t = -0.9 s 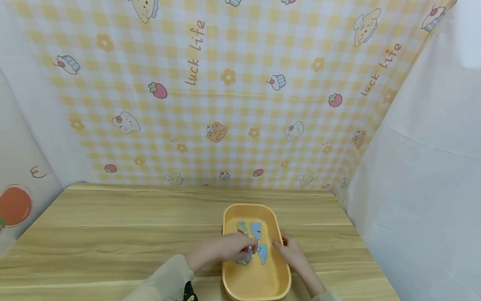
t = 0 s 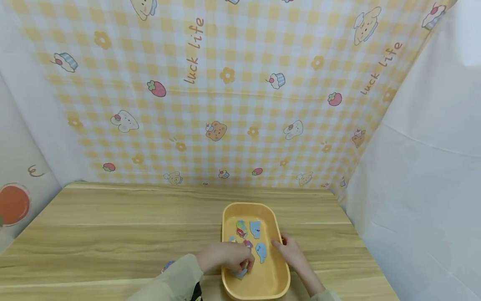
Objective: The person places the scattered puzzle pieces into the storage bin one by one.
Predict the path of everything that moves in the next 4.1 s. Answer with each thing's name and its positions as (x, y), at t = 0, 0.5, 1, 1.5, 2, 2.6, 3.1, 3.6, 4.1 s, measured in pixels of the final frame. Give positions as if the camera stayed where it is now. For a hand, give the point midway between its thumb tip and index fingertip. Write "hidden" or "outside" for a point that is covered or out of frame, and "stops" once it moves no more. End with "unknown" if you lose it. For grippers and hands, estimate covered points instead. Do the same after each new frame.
left hand: (240, 276) (243, 267) (242, 252) (216, 229) (188, 243) (169, 272) stops

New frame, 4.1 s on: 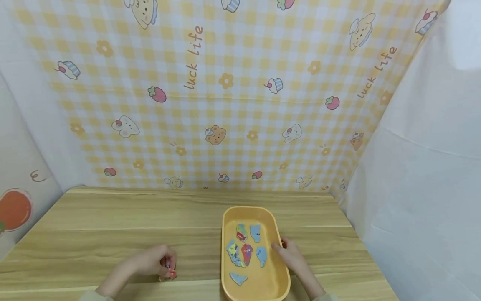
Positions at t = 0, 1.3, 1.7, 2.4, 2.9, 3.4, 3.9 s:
red and purple puzzle piece: (169, 273) (211, 242) (230, 243) (253, 257) (258, 269) (259, 274) (258, 276)
left hand: (167, 277) (208, 244) (227, 244) (251, 258) (253, 268) (254, 270) (255, 254)

